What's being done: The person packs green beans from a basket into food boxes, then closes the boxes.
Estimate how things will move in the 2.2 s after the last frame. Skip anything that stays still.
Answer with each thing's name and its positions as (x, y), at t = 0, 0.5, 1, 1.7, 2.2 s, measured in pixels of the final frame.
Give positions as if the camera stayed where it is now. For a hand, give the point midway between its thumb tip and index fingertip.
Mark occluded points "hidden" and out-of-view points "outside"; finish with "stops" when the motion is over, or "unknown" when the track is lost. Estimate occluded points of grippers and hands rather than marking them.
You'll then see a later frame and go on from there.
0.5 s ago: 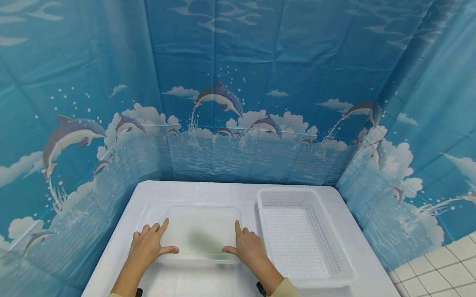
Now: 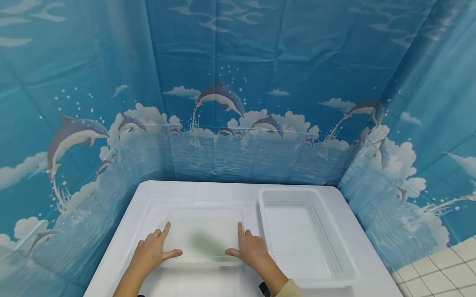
left hand: (183, 237) (187, 200) (197, 202) (196, 204) (197, 229)
right hand: (240, 237) (233, 200) unknown

